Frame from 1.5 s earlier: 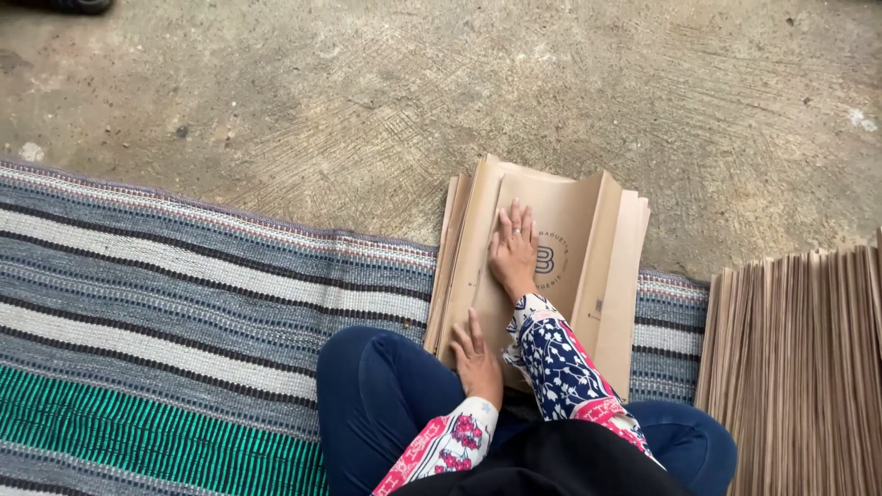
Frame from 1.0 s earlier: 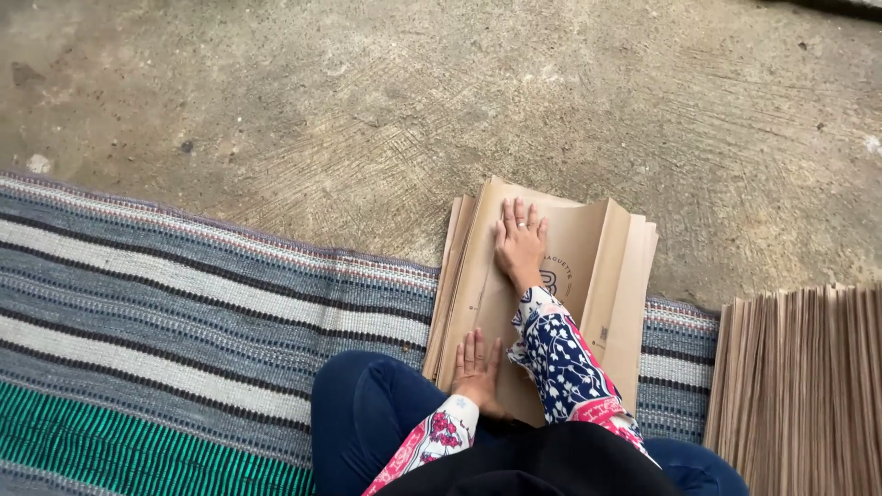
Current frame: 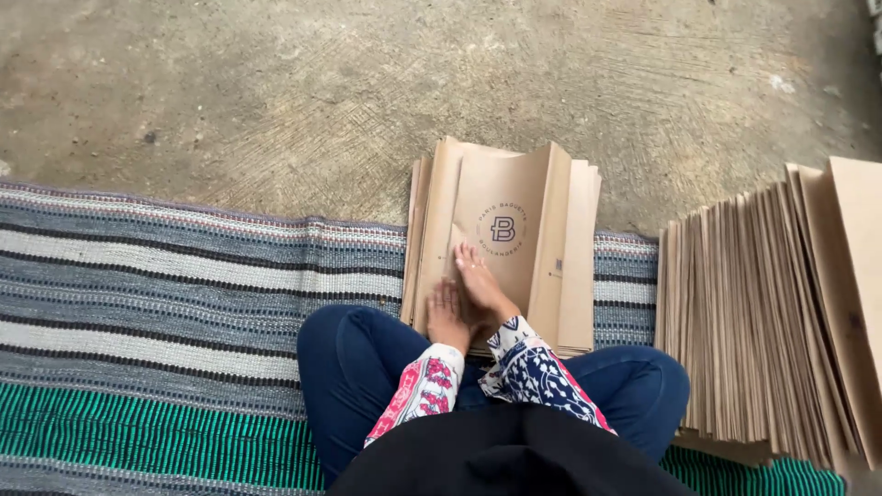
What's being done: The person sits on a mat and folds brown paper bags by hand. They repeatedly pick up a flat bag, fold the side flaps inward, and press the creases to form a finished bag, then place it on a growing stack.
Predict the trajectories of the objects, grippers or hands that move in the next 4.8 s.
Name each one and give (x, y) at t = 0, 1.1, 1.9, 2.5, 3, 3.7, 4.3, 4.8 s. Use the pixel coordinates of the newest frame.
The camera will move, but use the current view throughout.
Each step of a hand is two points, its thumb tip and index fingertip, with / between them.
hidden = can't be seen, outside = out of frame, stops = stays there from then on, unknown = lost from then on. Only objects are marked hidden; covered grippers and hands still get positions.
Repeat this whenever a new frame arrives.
left hand: (487, 323)/(458, 288) (496, 332)/(480, 291) (510, 285)/(497, 278) (499, 283)/(485, 284) (489, 282)/(470, 281) (490, 286)/(473, 289) (493, 288)/(478, 295) (495, 286)/(479, 295)
right hand: (458, 259)/(453, 243) (548, 297)/(543, 293) (519, 284)/(532, 282) (532, 313)/(535, 304) (524, 318)/(531, 302) (519, 332)/(539, 312) (527, 321)/(527, 309) (532, 277)/(525, 283)

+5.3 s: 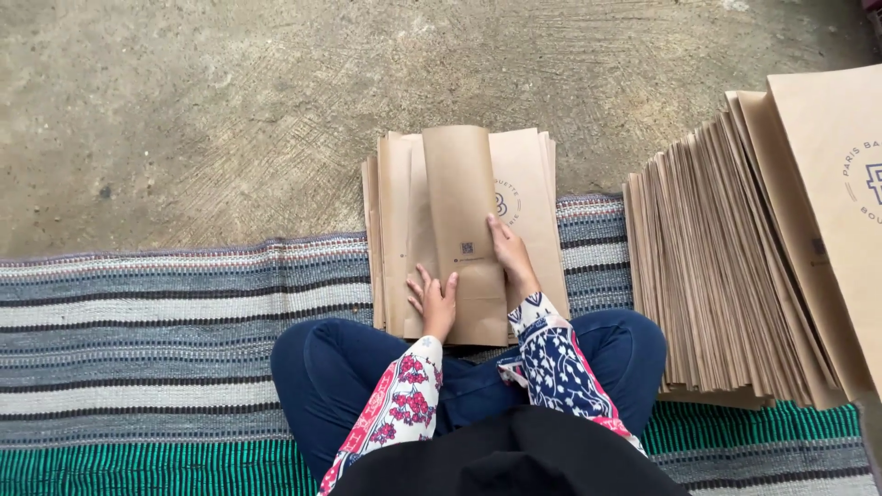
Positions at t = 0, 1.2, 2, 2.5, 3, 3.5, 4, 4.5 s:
left hand: (456, 273)/(448, 290) (461, 273)/(450, 291) (460, 273)/(450, 293) (460, 276)/(456, 285) (459, 277)/(455, 284) (465, 278)/(459, 282) (477, 276)/(456, 240) (483, 280)/(474, 237)
right hand: (483, 212)/(488, 217) (487, 170)/(493, 167) (489, 133)/(486, 143) (487, 134)/(489, 132) (490, 133)/(494, 128) (503, 138)/(504, 143) (508, 172)/(505, 178) (498, 230)/(523, 213)

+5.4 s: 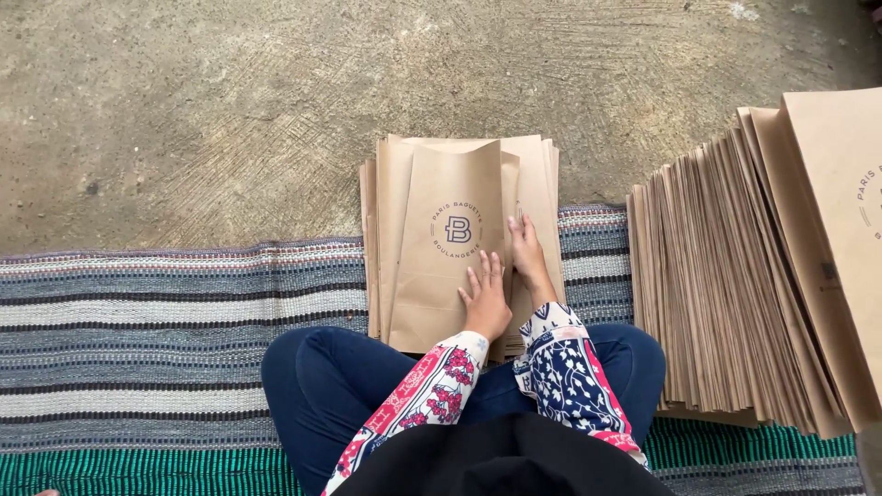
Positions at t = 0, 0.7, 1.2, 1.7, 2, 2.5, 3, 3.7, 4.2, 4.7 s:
left hand: (497, 309)/(493, 255) (513, 347)/(508, 292) (512, 346)/(509, 296) (520, 349)/(519, 310) (526, 351)/(524, 317) (523, 361)/(537, 324) (522, 354)/(538, 320) (491, 362)/(505, 324) (476, 337)/(463, 292) (474, 338)/(441, 282)
right hand: (510, 217)/(525, 215) (504, 223)/(512, 218) (495, 221)/(500, 185) (471, 199)/(495, 171) (471, 199)/(493, 167) (470, 186)/(484, 153) (469, 174)/(492, 148) (462, 255)/(467, 228) (467, 262)/(479, 233) (479, 283)/(509, 266)

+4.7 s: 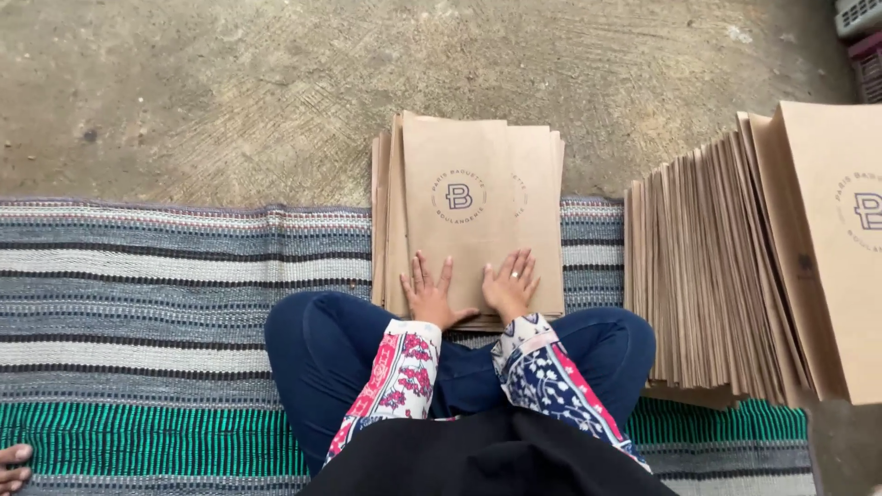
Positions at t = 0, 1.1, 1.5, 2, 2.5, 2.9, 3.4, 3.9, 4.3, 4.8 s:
brown paper bag with logo: (459, 218) (495, 186) outside (790, 243) (779, 240) (808, 246) (825, 249) stops
brown paper bag with logo: (533, 220) (533, 220) (533, 220) (533, 220) (533, 220) (533, 220) (533, 220) (533, 220) (533, 220) (475, 211)
left hand: (478, 315)/(450, 259) (465, 253)/(454, 245) outside/(824, 194) (814, 308)/(801, 267) (780, 326)/(772, 279) (836, 322)/(813, 258) (785, 339)/(759, 269) (413, 314)/(405, 276) (424, 325)/(403, 279) (444, 317)/(446, 290)
right hand: (484, 264)/(514, 251) (588, 244)/(590, 237) outside outside outside outside outside (454, 334)/(441, 271) (463, 326)/(444, 279) (458, 313)/(456, 308)

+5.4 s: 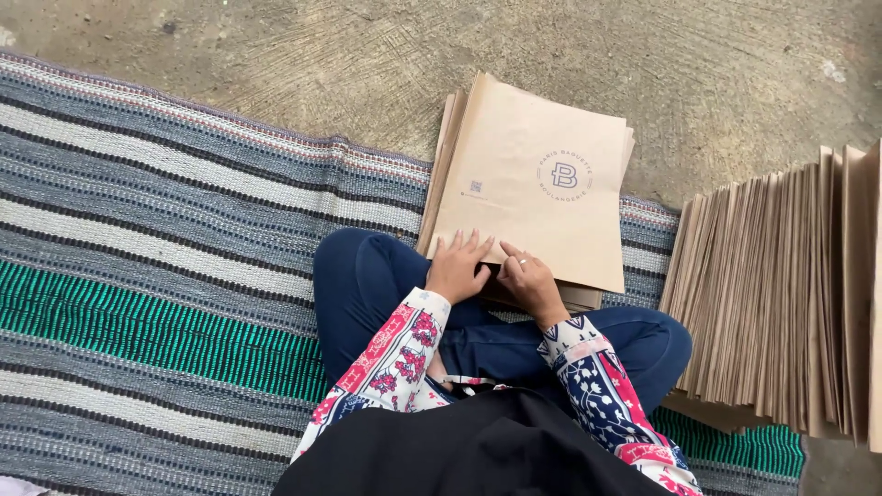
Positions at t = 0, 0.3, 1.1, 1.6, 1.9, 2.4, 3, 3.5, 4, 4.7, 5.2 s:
brown paper bag with logo: (533, 186) (539, 192) (528, 196) (507, 195) (507, 183) (514, 173) (529, 170) (531, 174) (537, 170) (541, 179) (547, 171)
left hand: (485, 269)/(496, 237) (477, 249)/(499, 230) (482, 238)/(472, 236) (478, 248)/(486, 251) (459, 245)/(459, 237) (467, 255)/(405, 254) (483, 258)/(444, 228) (470, 257)/(456, 237) (463, 254)/(465, 234) (472, 260)/(470, 235) (482, 269)/(482, 242)
right hand: (504, 265)/(509, 269) (521, 282)/(511, 232) (525, 278)/(512, 231) (537, 71)/(538, 67) (528, 59)/(529, 73) (551, 38)/(550, 25) (598, 63)/(576, 44) (597, 54)/(583, 50) (607, 44)/(592, 42) (619, 51)/(605, 54) (616, 26)/(613, 33)

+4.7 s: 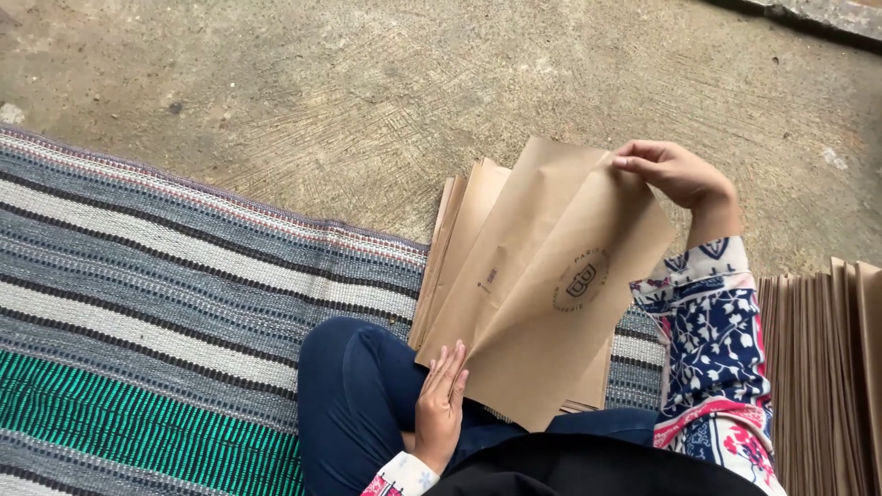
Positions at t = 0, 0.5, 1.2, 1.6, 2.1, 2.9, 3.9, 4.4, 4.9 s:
left hand: (465, 376)/(464, 347) (476, 388)/(476, 357) (475, 388)/(473, 358) (478, 373)/(470, 343) (525, 283)/(513, 258) (524, 326)/(521, 288) (493, 354)/(491, 313) (477, 294)/(437, 261) (480, 289)/(479, 254)
right hand: (620, 165)/(605, 165) (616, 147)/(612, 153) (605, 147)/(597, 151) (592, 155)/(585, 163) (589, 161)/(585, 162) (554, 223)/(594, 204) (522, 224)/(562, 204) (519, 259)/(544, 231) (514, 257)/(539, 226)

